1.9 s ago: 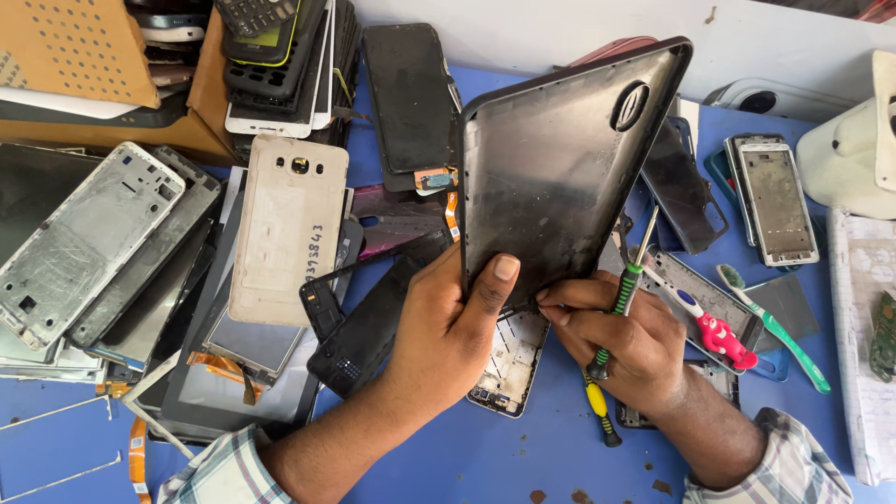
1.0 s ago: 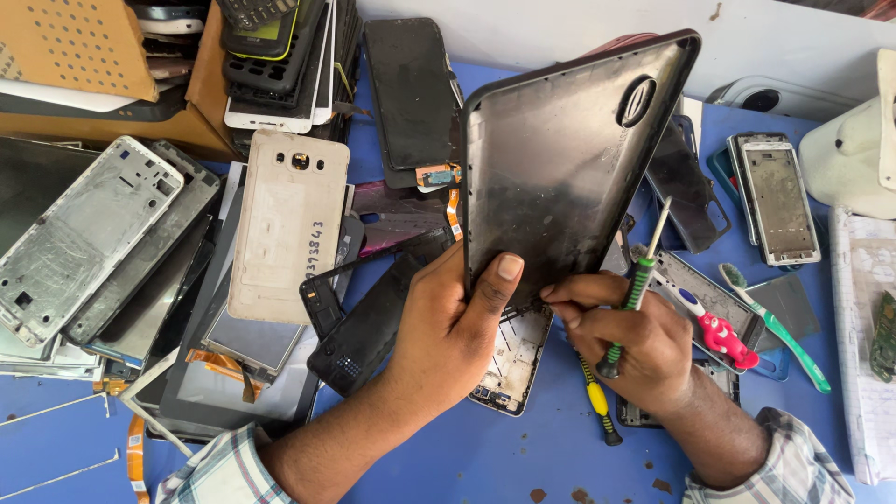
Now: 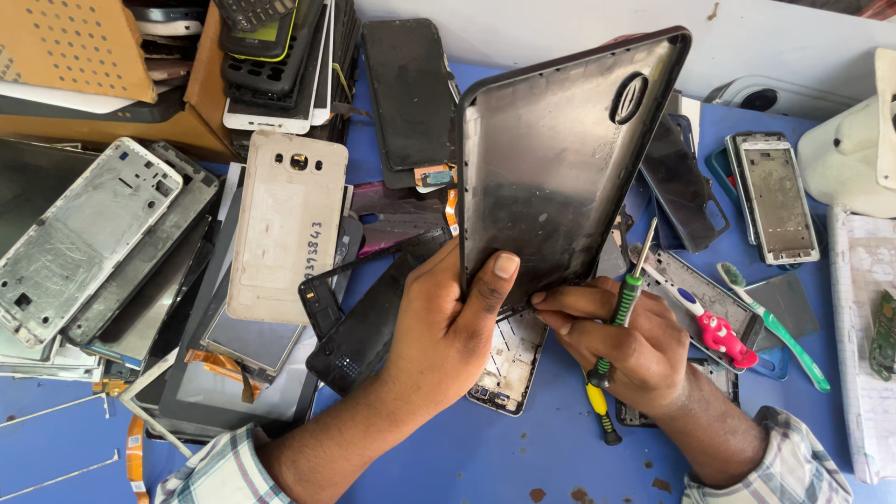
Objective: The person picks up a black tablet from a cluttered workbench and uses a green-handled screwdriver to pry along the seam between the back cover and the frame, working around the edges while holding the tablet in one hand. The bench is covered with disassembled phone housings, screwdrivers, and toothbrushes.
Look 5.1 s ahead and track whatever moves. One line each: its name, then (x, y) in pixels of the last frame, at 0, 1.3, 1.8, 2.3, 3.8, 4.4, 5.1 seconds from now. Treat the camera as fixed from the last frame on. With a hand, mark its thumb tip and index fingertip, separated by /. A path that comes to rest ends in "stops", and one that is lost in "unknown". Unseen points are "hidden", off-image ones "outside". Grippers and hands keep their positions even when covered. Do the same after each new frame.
black tablet back cover: (552, 168) (571, 182) (567, 180) (559, 170) (572, 175) (569, 177) (518, 167)
green-handled screwdriver: (626, 301) (612, 285) (615, 287) (627, 295) (629, 297) (623, 308) (646, 312)
left hand: (511, 257)/(514, 267) (521, 261)/(525, 260) (520, 260)/(527, 260) (513, 254)/(516, 255) (525, 259)/(534, 255) (521, 258)/(529, 254) (494, 248)/(496, 296)
right hand: (539, 316)/(578, 322) (535, 318)/(571, 311) (539, 313)/(571, 309) (544, 310)/(582, 322) (537, 315)/(583, 326) (542, 325)/(580, 335) (545, 303)/(598, 334)

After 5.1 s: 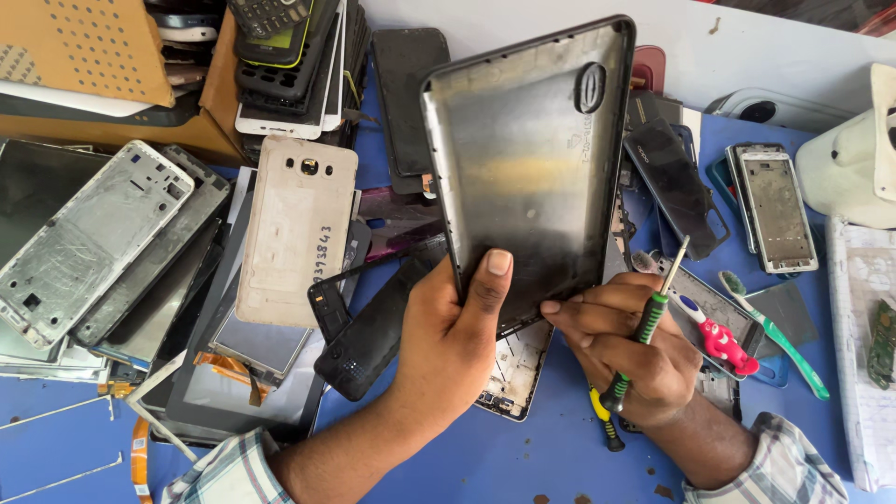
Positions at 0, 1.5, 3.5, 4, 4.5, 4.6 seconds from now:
black tablet back cover: (525, 175) (535, 174) hidden hidden (417, 167) (392, 136)
green-handled screwdriver: (650, 321) (667, 313) hidden hidden (533, 249) (559, 255)

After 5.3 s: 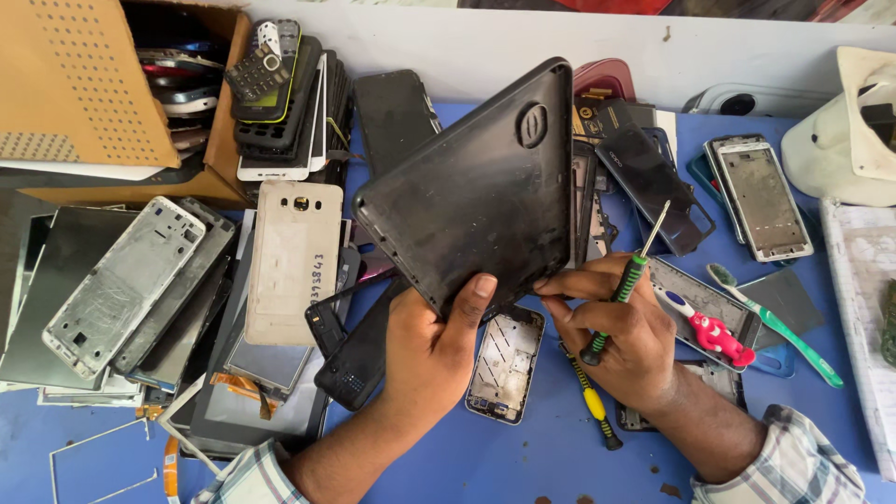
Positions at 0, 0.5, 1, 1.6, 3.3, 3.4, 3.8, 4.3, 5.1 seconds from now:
black tablet back cover: (483, 196) (500, 202) (503, 200) (510, 202) (426, 203) (426, 208) (443, 225) (461, 242) (487, 194)
green-handled screwdriver: (629, 281) (620, 284) (618, 288) (625, 282) (546, 303) (543, 302) (515, 288) (523, 295) (610, 293)
left hand: (488, 280)/(489, 295) (501, 288)/(497, 310) (503, 287)/(498, 308) (506, 289)/(501, 307) (458, 275)/(446, 256) (458, 271)/(445, 252) unknown
right hand: (541, 301)/(581, 311) (537, 309)/(575, 316) (537, 311)/(574, 322) (537, 313)/(579, 315) (535, 351)/(533, 338) (536, 351)/(531, 337) (522, 340)/(519, 313) (524, 343)/(515, 320) (528, 323)/(559, 319)

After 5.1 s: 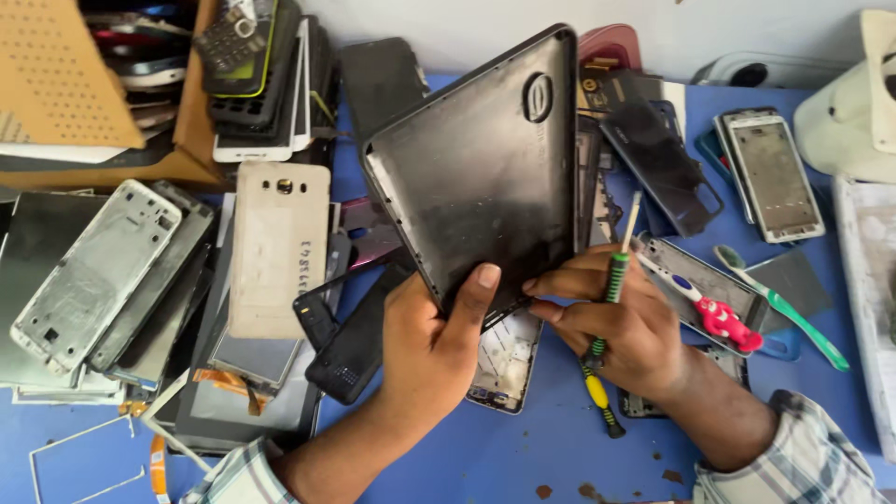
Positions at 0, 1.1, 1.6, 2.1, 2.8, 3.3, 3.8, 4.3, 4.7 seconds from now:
black tablet back cover: (486, 175) (507, 181) (516, 180) (526, 178) (522, 184) (494, 160) (501, 162) stops
green-handled screwdriver: (616, 280) (615, 285) (629, 276) (631, 277) (617, 290) (628, 348) (607, 342) stops
left hand: (489, 269)/(489, 279) (497, 270)/(497, 281) (504, 274)/(502, 280) (504, 274)/(503, 278) (505, 269)/(506, 267) (485, 255)/(486, 262) stops
right hand: (529, 311)/(563, 307) (534, 313)/(553, 311) (535, 302)/(568, 303) (538, 306)/(565, 306) (531, 318)/(560, 321) (682, 393)/(608, 307) (619, 358)/(592, 305) (606, 352)/(590, 301) (608, 351)/(593, 300)

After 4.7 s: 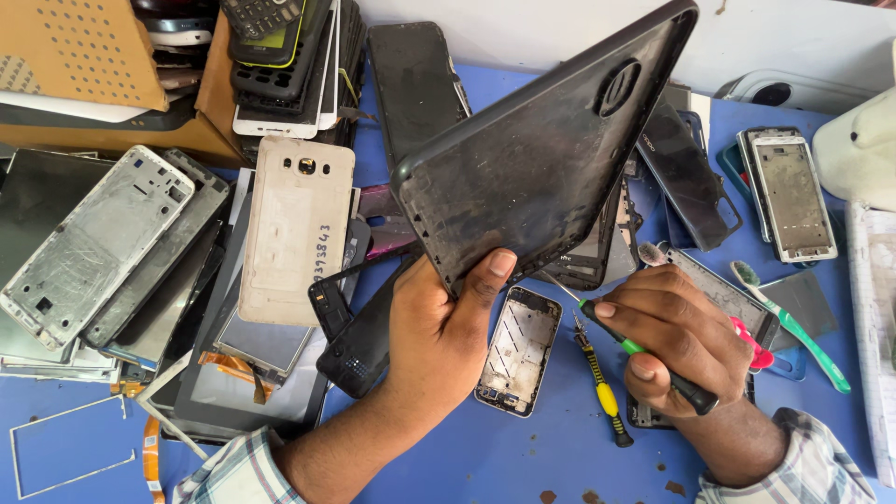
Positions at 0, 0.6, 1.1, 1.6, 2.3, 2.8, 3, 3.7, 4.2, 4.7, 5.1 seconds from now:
green-handled screwdriver: (630, 346) (633, 344) (639, 347) (637, 348) (627, 358) (624, 357) (632, 359) (634, 356) (637, 358) (628, 366) (628, 363)
right hand: (634, 360)/(616, 307) (640, 363)/(618, 306) (660, 368)/(622, 311) (653, 373)/(619, 312) (644, 387)/(609, 320) (635, 373)/(610, 317) (649, 390)/(620, 323) (649, 386)/(617, 317) (657, 394)/(624, 318) (638, 408)/(608, 327) (639, 400)/(611, 325)

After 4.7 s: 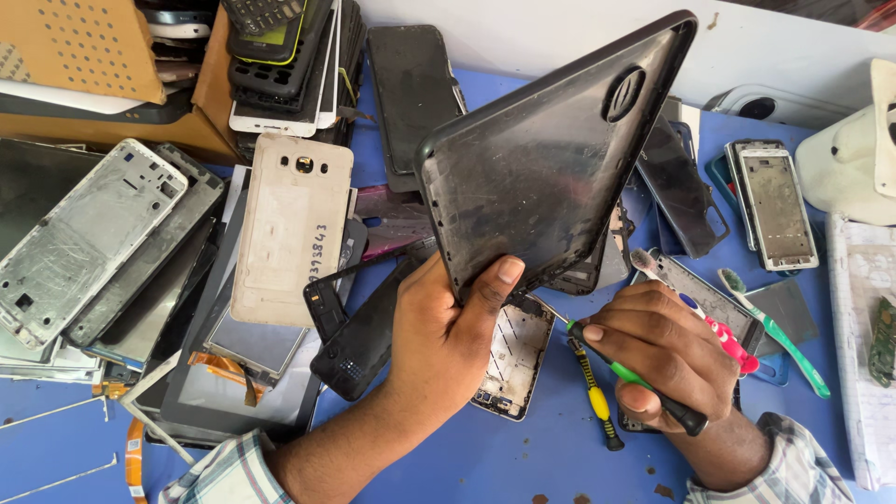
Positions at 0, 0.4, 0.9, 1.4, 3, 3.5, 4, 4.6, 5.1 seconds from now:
black tablet back cover: (543, 168) (541, 168) (543, 167) (540, 168) (370, 77) (460, 113) (555, 151) (531, 155) (530, 166)
green-handled screwdriver: (622, 370) (622, 367) (625, 362) (631, 362) hidden hidden (618, 286) (618, 332) (613, 327)
left hand: (517, 262)/(513, 267) (515, 263)/(511, 268) (516, 265)/(514, 271) (513, 263)/(512, 263) (503, 227)/(483, 237) (432, 201)/(420, 218) (518, 227)/(510, 223) (507, 240)/(505, 235) (509, 247)/(504, 243)
right hand: (632, 411)/(601, 331) (632, 403)/(605, 329) (639, 400)/(611, 324) (648, 397)/(615, 323) unknown

